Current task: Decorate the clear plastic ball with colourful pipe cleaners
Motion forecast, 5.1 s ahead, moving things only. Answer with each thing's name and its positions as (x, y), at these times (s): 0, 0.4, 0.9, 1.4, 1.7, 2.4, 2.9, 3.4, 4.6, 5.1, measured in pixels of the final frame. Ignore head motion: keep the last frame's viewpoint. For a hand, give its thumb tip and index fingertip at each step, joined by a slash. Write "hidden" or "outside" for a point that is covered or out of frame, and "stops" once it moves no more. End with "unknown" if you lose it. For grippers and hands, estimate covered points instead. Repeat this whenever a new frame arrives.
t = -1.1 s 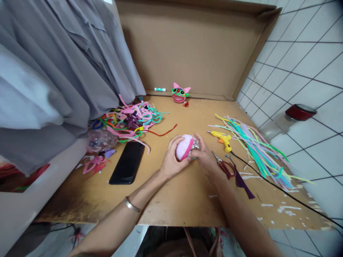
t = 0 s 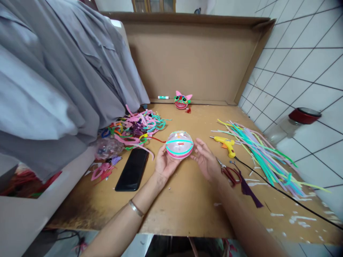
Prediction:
clear plastic ball wrapped with pink and teal pipe cleaners: (180, 145) (177, 145) (177, 146) (177, 146) (177, 146) (177, 145) (181, 147) (180, 146) (196, 148) (193, 146)
left hand: (168, 143)/(175, 138) (167, 144)/(175, 138) (167, 144)/(178, 139) (168, 144)/(178, 139) (167, 144)/(178, 140) (167, 144)/(178, 139) (171, 144)/(178, 137) (170, 143)/(178, 137) (188, 159)/(184, 142) (181, 152)/(179, 141)
right hand: (198, 146)/(197, 140) (197, 146)/(193, 142) (199, 148)/(197, 149) (197, 147)/(198, 151) (194, 147)/(192, 152) (210, 143)/(214, 144) (209, 143)/(216, 135) (195, 145)/(192, 145) (208, 143)/(203, 141) (206, 146)/(200, 140)

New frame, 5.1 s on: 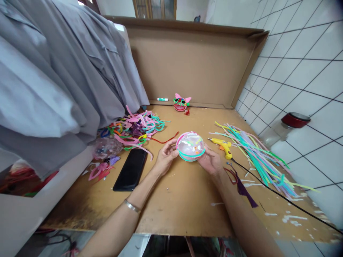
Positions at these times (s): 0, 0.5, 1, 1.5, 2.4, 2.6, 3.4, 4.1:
left hand: (179, 152)/(177, 142) (177, 149)/(174, 150) (176, 148)/(176, 145) (174, 147)/(174, 147) (176, 156)/(179, 143) (177, 151)/(179, 141) (181, 147)/(177, 147) (181, 148)/(179, 149)

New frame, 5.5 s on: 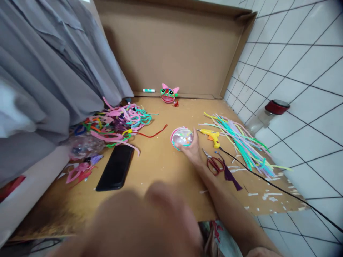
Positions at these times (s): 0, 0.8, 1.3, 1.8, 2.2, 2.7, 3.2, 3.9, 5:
right hand: (175, 145)/(192, 129) (174, 146)/(191, 129) (175, 145)/(191, 129) (189, 139)/(186, 134) (188, 141)/(187, 136) (188, 142)/(188, 138) (189, 143)/(190, 139) (190, 139)/(191, 135) (194, 131)/(188, 133)

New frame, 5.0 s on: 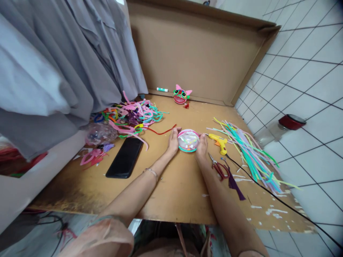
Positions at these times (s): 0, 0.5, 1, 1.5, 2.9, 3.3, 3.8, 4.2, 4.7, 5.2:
clear plastic ball wrapped with pink and teal pipe cleaners: (188, 141) (187, 140) (188, 140) (189, 139) (188, 138) (189, 137) (190, 137) (190, 138) (206, 130) (190, 136)
left hand: (175, 127)/(181, 130) (175, 126)/(181, 134) (173, 127)/(181, 130) (177, 129)/(183, 131) (179, 130)/(181, 130) (180, 132)/(183, 129) (179, 130)/(183, 129) (181, 130)/(184, 130) (174, 127)/(178, 127) (183, 132)/(184, 129)
right hand: (204, 134)/(197, 135) (203, 132)/(195, 136) (207, 132)/(196, 134) (203, 133)/(195, 132) (201, 132)/(196, 132) (198, 135)/(198, 131) (203, 134)/(199, 131) (190, 139)/(198, 129) (211, 131)/(218, 124) (191, 137)/(199, 129)

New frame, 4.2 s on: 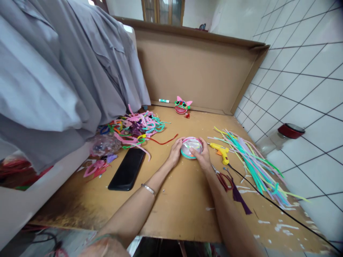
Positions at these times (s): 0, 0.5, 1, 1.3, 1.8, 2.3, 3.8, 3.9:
clear plastic ball wrapped with pink and teal pipe cleaners: (191, 148) (207, 140) (192, 146) stops
left hand: (182, 140)/(186, 140) (175, 137)/(179, 137) (184, 142)/(185, 139) (184, 143)/(185, 139) (182, 141)/(183, 138) (180, 140)/(181, 138) (176, 150)/(176, 148) (177, 150)/(176, 148)
right hand: (191, 149)/(199, 139) (211, 141)/(218, 134) (192, 147)/(200, 139) (195, 147)/(200, 139) (199, 144)/(201, 138) (204, 145)/(216, 134) (211, 163)/(209, 155) (209, 163)/(206, 156)

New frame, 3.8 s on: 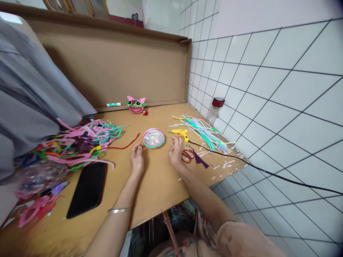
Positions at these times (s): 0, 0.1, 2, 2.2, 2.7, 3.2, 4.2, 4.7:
bright green pipe cleaner: (213, 129) (213, 129) (205, 118) (206, 111) (199, 80) (119, 140) (118, 137) (116, 137)
left hand: (140, 146)/(140, 145) (140, 146)/(140, 145) (139, 145)/(140, 141) (139, 145)/(139, 141) (136, 145)/(137, 141) (131, 146)/(135, 140) (135, 144)/(140, 142) (134, 143)/(139, 142)
right hand: (173, 144)/(169, 139) (171, 145)/(168, 141) (216, 116)/(218, 114) (217, 110)/(218, 109) (219, 97)/(217, 96) unknown

